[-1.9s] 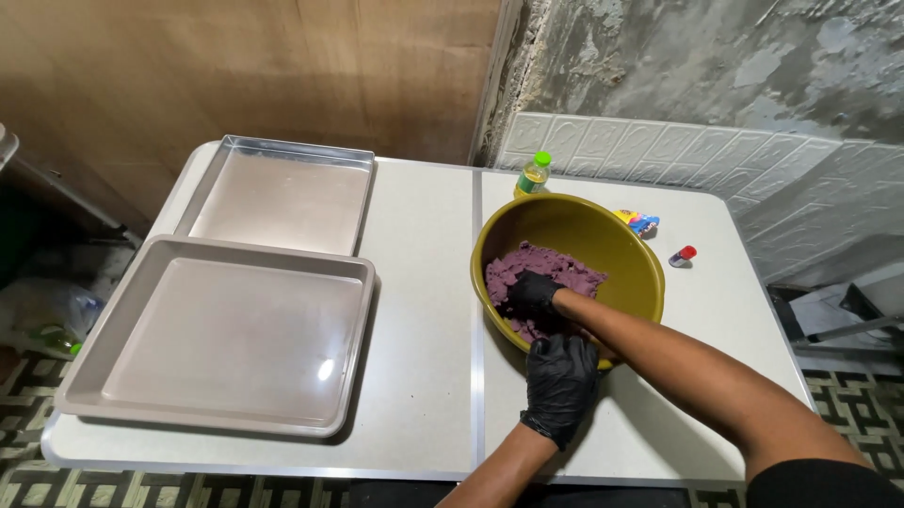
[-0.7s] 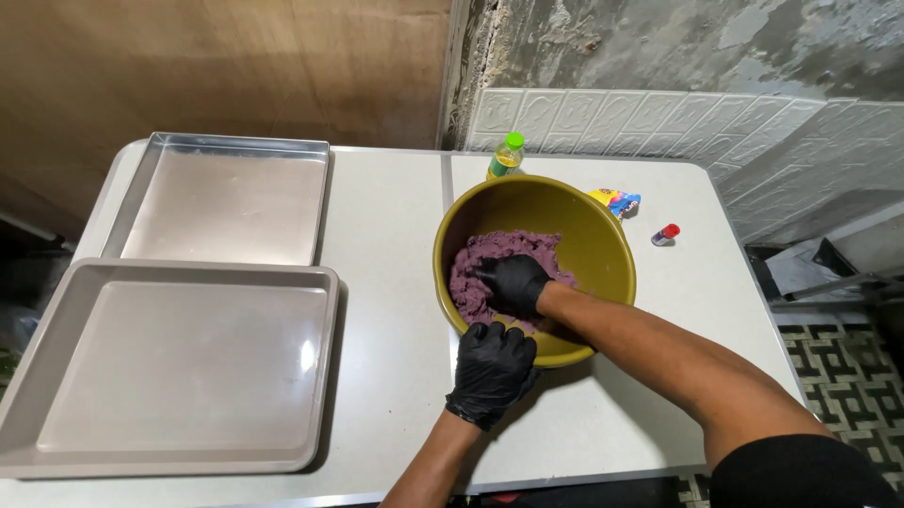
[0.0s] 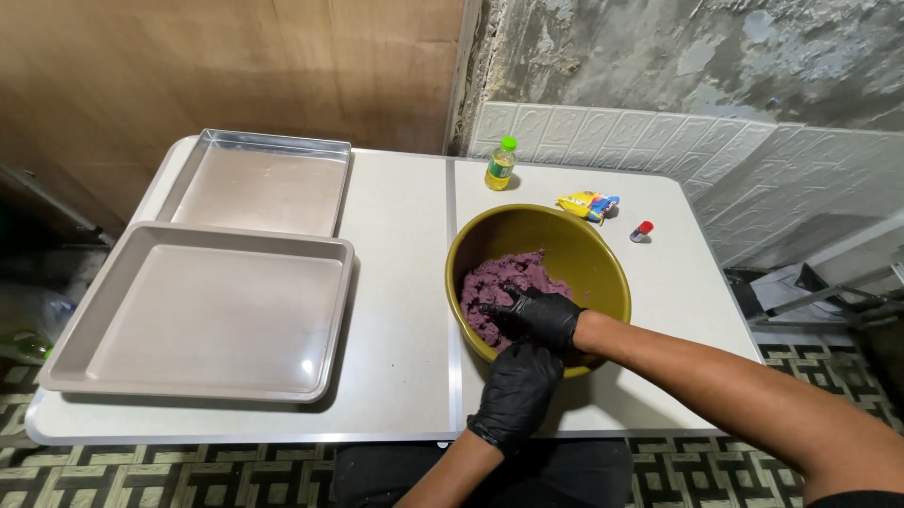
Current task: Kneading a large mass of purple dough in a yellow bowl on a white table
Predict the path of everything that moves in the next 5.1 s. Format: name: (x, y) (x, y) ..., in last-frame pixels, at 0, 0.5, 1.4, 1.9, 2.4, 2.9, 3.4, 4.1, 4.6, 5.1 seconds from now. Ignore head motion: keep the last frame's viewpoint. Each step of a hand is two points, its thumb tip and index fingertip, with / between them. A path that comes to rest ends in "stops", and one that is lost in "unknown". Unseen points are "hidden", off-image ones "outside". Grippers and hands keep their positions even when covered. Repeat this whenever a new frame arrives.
yellow plastic bowl: (538, 289) (539, 288) (536, 285) (532, 279) (519, 255) (524, 269) (522, 261) (538, 271) stops
purple dough: (508, 296) (501, 295) (502, 301) (501, 280) (488, 281) (494, 291) (490, 279) (493, 281) (498, 284) (499, 289)
left hand: (533, 357)/(542, 362) (508, 360)/(509, 365) (532, 355)/(541, 371) (514, 346)/(512, 358) (497, 313)/(489, 321) (517, 333)/(522, 346) (510, 323)/(521, 339) (531, 344)/(538, 358) (529, 338)/(540, 353) (530, 336)/(540, 350)
right hand: (491, 319)/(493, 286) (513, 335)/(487, 295) (482, 277)/(490, 280) (521, 331)/(491, 288) (488, 307)/(467, 255) (480, 300)/(472, 271) (496, 295)/(474, 269) (487, 230)/(488, 234) (497, 255)/(507, 257) (500, 267)/(483, 247)

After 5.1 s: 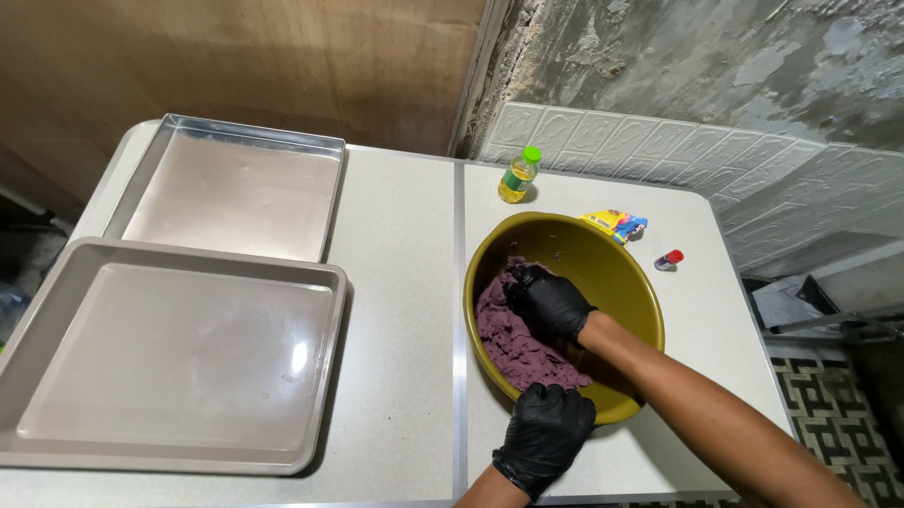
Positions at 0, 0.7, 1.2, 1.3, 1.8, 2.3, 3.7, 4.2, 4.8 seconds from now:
yellow plastic bowl: (564, 317) (562, 316) (564, 316) (564, 316) (563, 313) (560, 316) (563, 330) (565, 319) (598, 336)
purple dough: (520, 333) (521, 331) (521, 329) (521, 329) (521, 329) (521, 329) (520, 333) (524, 330) (552, 344)
left hand: (559, 401)/(570, 420) (559, 400)/(572, 417) (560, 399)/(573, 417) (562, 399)/(574, 417) (559, 394)/(573, 411) (557, 398)/(571, 418) (565, 408)/(569, 431) (563, 396)/(570, 420) (581, 415)/(592, 436)
right hand: (520, 302)/(501, 278) (529, 271)/(518, 248) (539, 274)/(530, 243) (536, 274)/(523, 243) (541, 280)/(520, 257) (558, 313)/(541, 264) (519, 359)/(524, 338) (538, 307)/(518, 274) (572, 340)/(597, 350)

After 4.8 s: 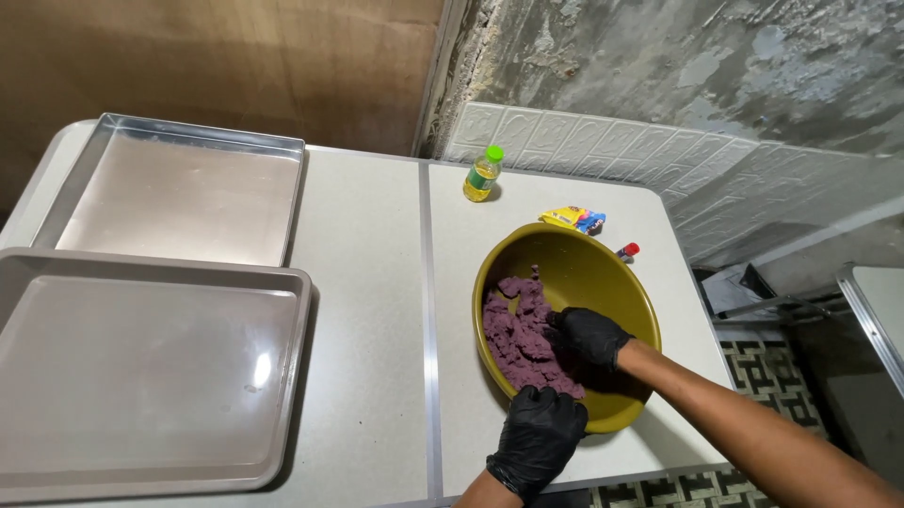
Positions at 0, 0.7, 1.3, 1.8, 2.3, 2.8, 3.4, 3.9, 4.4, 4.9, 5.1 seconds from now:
yellow plastic bowl: (566, 327) (561, 318) (555, 327) (553, 350) (549, 378) (529, 336) (548, 373) (549, 370) (539, 344) (520, 347) (509, 340)
purple dough: (523, 339) (523, 333) (511, 340) (511, 351) (515, 368) (491, 336) (509, 374) (509, 376) (503, 354) (484, 352) (464, 345)
left hand: (553, 405)/(565, 424) (550, 394)/(563, 416) (534, 405)/(543, 425) (509, 430)/(497, 357) (467, 328)/(458, 345) (448, 334)/(447, 354) (465, 398)/(459, 427) (467, 309)/(449, 308) (460, 317)/(453, 320) (441, 383)/(442, 399) (461, 409)/(460, 414)
right hand: (541, 334)/(566, 342) (550, 356)/(528, 289) (498, 316)/(508, 327) (543, 344)/(522, 297) (471, 441)/(447, 419) (448, 360)/(450, 344) (468, 385)/(463, 350) (488, 412)/(462, 353) (475, 352)/(457, 327) (443, 350)/(429, 323) (473, 383)/(440, 327)

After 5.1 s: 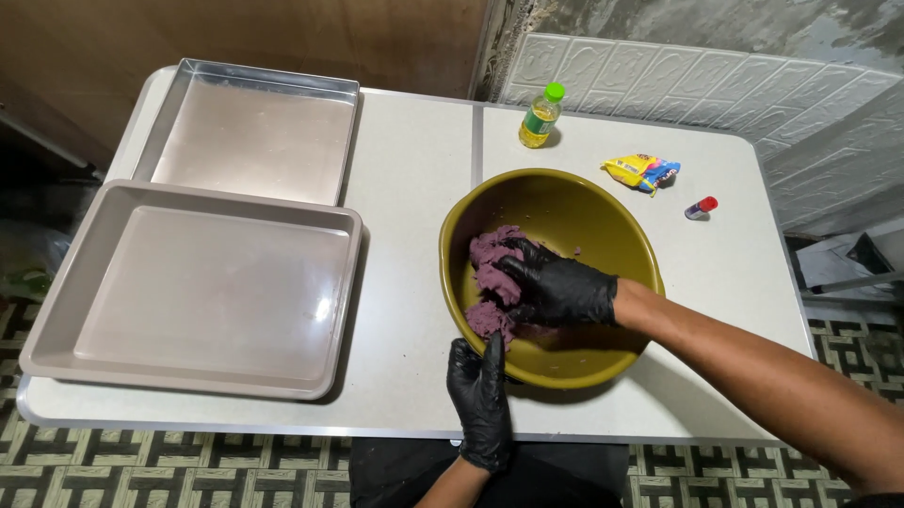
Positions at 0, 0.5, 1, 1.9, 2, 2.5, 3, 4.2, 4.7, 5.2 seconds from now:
yellow plastic bowl: (551, 278) (559, 279) (539, 247) (557, 286) (558, 284) (553, 250) (556, 247) (574, 283) (564, 266) (568, 281)
purple dough: (506, 282) (524, 286) (519, 268) (526, 287) (524, 283) (525, 252) (530, 252) (535, 283) (529, 269) (530, 272)
left hand: (497, 341)/(496, 345) (472, 248)/(461, 256) (461, 262)/(456, 269) (502, 353)/(513, 366) (448, 324)/(466, 347) (474, 249)/(468, 271) (524, 313)/(515, 295) (484, 258)/(474, 274) (485, 304)/(486, 298) (490, 315)/(491, 334)
right hand: (513, 321)/(483, 263) (507, 352)/(488, 305) (492, 298)/(476, 284) (553, 312)/(511, 277) (571, 335)/(520, 293) (479, 282)/(464, 257) (480, 256)/(477, 243) (526, 334)/(500, 292) (493, 304)/(473, 283) (507, 302)/(478, 253)

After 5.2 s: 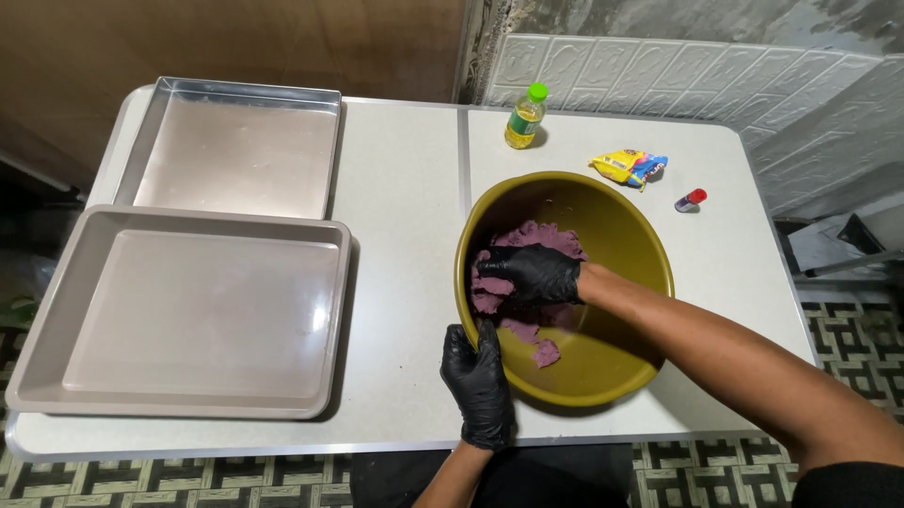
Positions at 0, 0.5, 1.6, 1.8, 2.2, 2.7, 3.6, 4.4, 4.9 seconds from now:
yellow plastic bowl: (564, 288) (550, 292) (558, 287) (562, 289) (563, 292) (561, 290) (571, 290) (566, 310) (559, 306)
purple dough: (525, 278) (515, 287) (519, 285) (521, 285) (519, 285) (515, 286) (529, 290) (516, 321) (512, 310)
left hand: (486, 326)/(488, 346) (485, 340)/(486, 349) (544, 370)/(536, 358) (542, 371)/(532, 352) (528, 376)/(535, 367) (470, 246)/(462, 248) (477, 308)/(475, 329) (477, 368)/(494, 397) (464, 260)/(454, 265)
right hand: (503, 309)/(472, 261) (529, 357)/(509, 308) (495, 314)/(471, 293) (501, 310)/(478, 288) (530, 341)/(497, 285) (473, 321)/(473, 272) (506, 299)/(479, 271) (528, 329)/(492, 289) (510, 380)/(465, 319)

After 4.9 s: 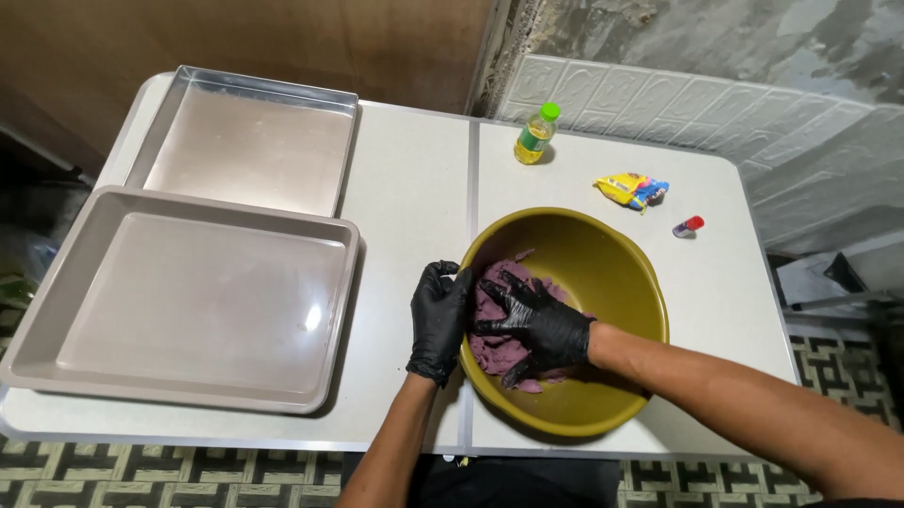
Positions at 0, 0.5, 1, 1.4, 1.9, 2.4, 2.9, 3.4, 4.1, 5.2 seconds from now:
yellow plastic bowl: (562, 320) (557, 293) (574, 304) (551, 291) (555, 305) (545, 296) (548, 289) (548, 290) (547, 294) (541, 276)
purple dough: (514, 322) (518, 314) (527, 312) (510, 304) (511, 325) (510, 326) (512, 313) (516, 309) (515, 316) (502, 298)
left hand: (472, 270)/(461, 273) (459, 274)/(463, 295) (474, 304)/(477, 329) (462, 307)/(460, 334) (460, 351)/(481, 380) (452, 287)/(449, 314) (455, 302)/(453, 330) (485, 344)/(491, 357) (454, 271)/(446, 296) (497, 345)/(506, 364)
right hand: (509, 391)/(468, 327) (498, 311)/(469, 282) (509, 311)/(478, 280) (510, 284)/(488, 248) (506, 361)/(472, 298) (494, 320)/(453, 309) (482, 288)/(456, 256) (507, 293)/(473, 286) (472, 326)/(462, 283) (511, 286)/(507, 279)

